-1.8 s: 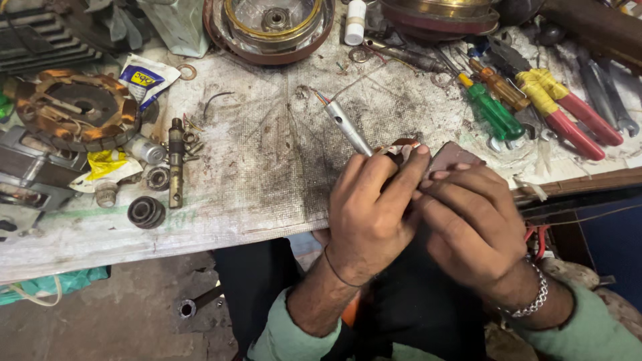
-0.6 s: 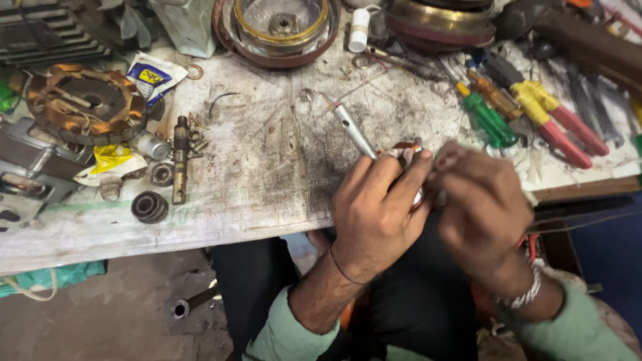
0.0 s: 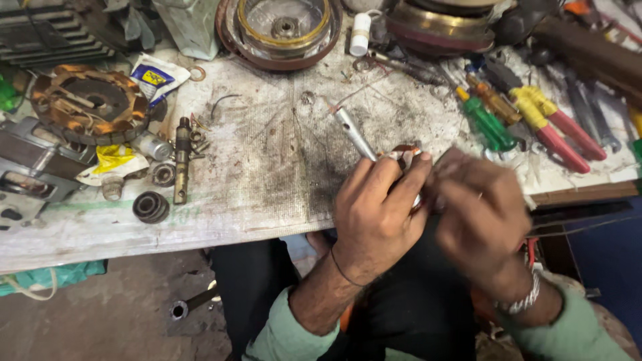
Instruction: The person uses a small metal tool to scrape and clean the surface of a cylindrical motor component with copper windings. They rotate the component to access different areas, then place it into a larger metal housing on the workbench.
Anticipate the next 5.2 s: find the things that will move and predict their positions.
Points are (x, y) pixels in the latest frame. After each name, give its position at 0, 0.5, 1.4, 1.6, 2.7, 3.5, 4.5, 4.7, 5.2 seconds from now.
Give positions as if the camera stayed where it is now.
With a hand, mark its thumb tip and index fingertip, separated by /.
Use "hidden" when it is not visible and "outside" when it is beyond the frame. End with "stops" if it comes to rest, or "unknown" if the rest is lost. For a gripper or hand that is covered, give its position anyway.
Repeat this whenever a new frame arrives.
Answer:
copper-wound stator with steel shaft: (403, 169) (402, 169) (399, 182) (402, 180) (401, 183) (401, 183) (396, 167) (394, 163) (386, 149)
folded maroon sandpaper: (449, 164) (446, 169) (455, 198) (457, 204) (467, 212) (468, 211) hidden hidden (456, 177)
left hand: (422, 194)/(426, 155) (422, 193)/(428, 155) (425, 199)/(417, 154) (414, 196)/(415, 155) (420, 200)/(418, 161) (419, 200)/(417, 161) (385, 201)/(371, 152) (381, 196)/(371, 148) (390, 195)/(361, 144)
right hand: (452, 182)/(445, 180) (442, 192)/(435, 190) (461, 206)/(430, 177) (465, 227)/(415, 189) (461, 223)/(426, 194) (457, 224)/(423, 190) (463, 200)/(434, 152) (460, 195)/(432, 144) (466, 180)/(471, 121)

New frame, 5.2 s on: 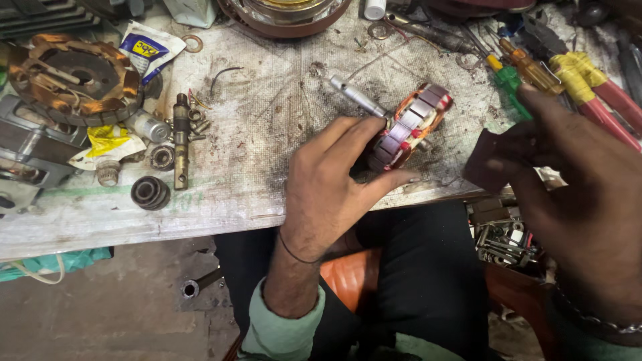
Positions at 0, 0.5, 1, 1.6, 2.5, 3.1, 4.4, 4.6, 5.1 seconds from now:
copper-wound stator with steel shaft: (410, 127) (413, 127) (407, 123) (419, 129) (419, 129) (420, 130) (418, 131) (421, 132) (427, 132)
folded maroon sandpaper: (494, 160) (493, 144) (463, 143) (456, 134) (464, 154) (458, 131) (478, 113) stops
left hand: (413, 181)/(381, 123) (434, 195)/(398, 101) (436, 191)/(393, 93) (444, 201)/(405, 105) (441, 200)/(404, 103) (439, 184)/(407, 101) (438, 182)/(404, 98) (438, 181)/(408, 101) (442, 179)/(417, 101)
right hand: (504, 164)/(518, 93) (495, 145)/(509, 96) (441, 143)/(451, 119) (437, 141)/(439, 125) (452, 135)/(450, 123) (438, 147)/(437, 119) unknown

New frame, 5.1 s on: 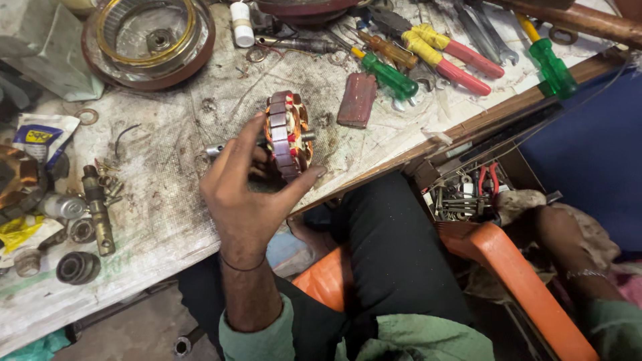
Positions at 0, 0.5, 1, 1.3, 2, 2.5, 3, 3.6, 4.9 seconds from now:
copper-wound stator with steel shaft: (287, 135) (282, 139) (290, 136) (293, 135) (281, 139) (272, 144) (276, 138) stops
folded maroon sandpaper: (356, 99) (356, 99) (356, 99) (356, 99) (356, 99) (351, 111) (336, 110) (332, 130) (335, 124)
dirty beige rag: (567, 229) (519, 216) (549, 221) (543, 211) (470, 178) stops
left hand: (320, 169)/(263, 114) (314, 172)/(259, 115) (320, 170)/(265, 114) (319, 168)/(268, 111) (319, 178)/(260, 117) (325, 187)/(250, 108) (323, 187)/(246, 101) (313, 182)/(249, 98) (320, 181)/(250, 99)
right hand: (538, 210)/(547, 201) (542, 200)/(550, 192) (545, 184)/(549, 172) (542, 167)/(564, 171) (405, 152)/(399, 115) (385, 106)/(339, 100) (341, 108)/(322, 87) (321, 144)/(310, 123) (318, 135)/(310, 109)

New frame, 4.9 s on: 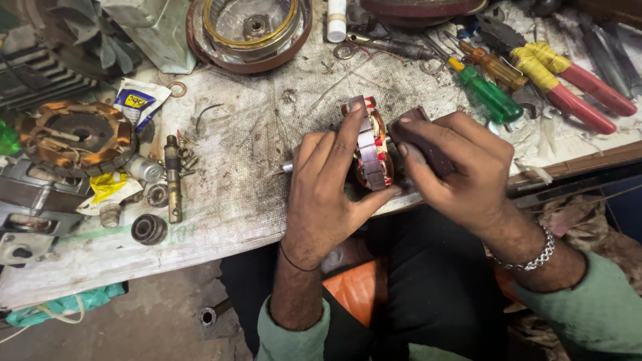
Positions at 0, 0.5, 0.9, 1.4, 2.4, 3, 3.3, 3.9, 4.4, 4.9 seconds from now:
folded maroon sandpaper: (423, 138) (427, 140) (412, 134) (410, 134) (405, 150) (410, 145) (406, 144) (407, 142) (405, 151) (402, 146)
left hand: (400, 197)/(355, 101) (398, 197)/(357, 104) (395, 199)/(366, 110) (392, 192)/(369, 108) (389, 189)/(356, 101) (392, 194)/(351, 102) (391, 189)/(350, 100) (391, 189)/(350, 98) (394, 192)/(348, 98) (391, 193)/(342, 98)
right hand: (409, 148)/(409, 119) (410, 144)/(409, 121) (405, 150)/(402, 129) (406, 151)/(400, 132) (404, 162)/(399, 144) (406, 160)/(403, 137) (403, 158)/(398, 138) (403, 155)/(399, 136) (396, 161)/(395, 142) (393, 160)/(390, 143)

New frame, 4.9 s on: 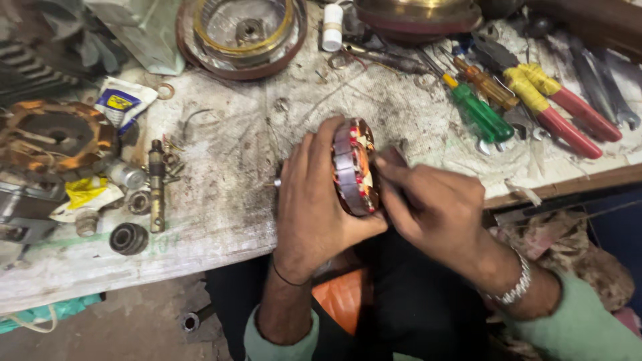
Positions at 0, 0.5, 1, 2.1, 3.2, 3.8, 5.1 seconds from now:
left hand: (382, 212)/(335, 115) (384, 198)/(341, 114) (393, 212)/(356, 123) (387, 213)/(357, 128) (386, 211)/(352, 123) (382, 211)/(350, 124) (383, 214)/(342, 121)

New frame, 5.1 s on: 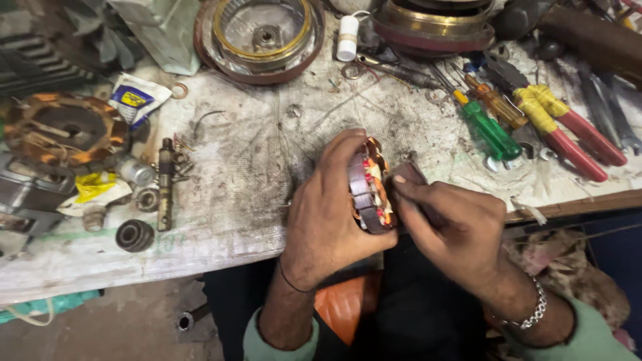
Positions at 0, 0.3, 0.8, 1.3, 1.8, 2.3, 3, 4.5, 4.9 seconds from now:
folded maroon sandpaper: (410, 182) (408, 182) (410, 177) (406, 165) (407, 175) (411, 183) (405, 170) (408, 167) (409, 165)

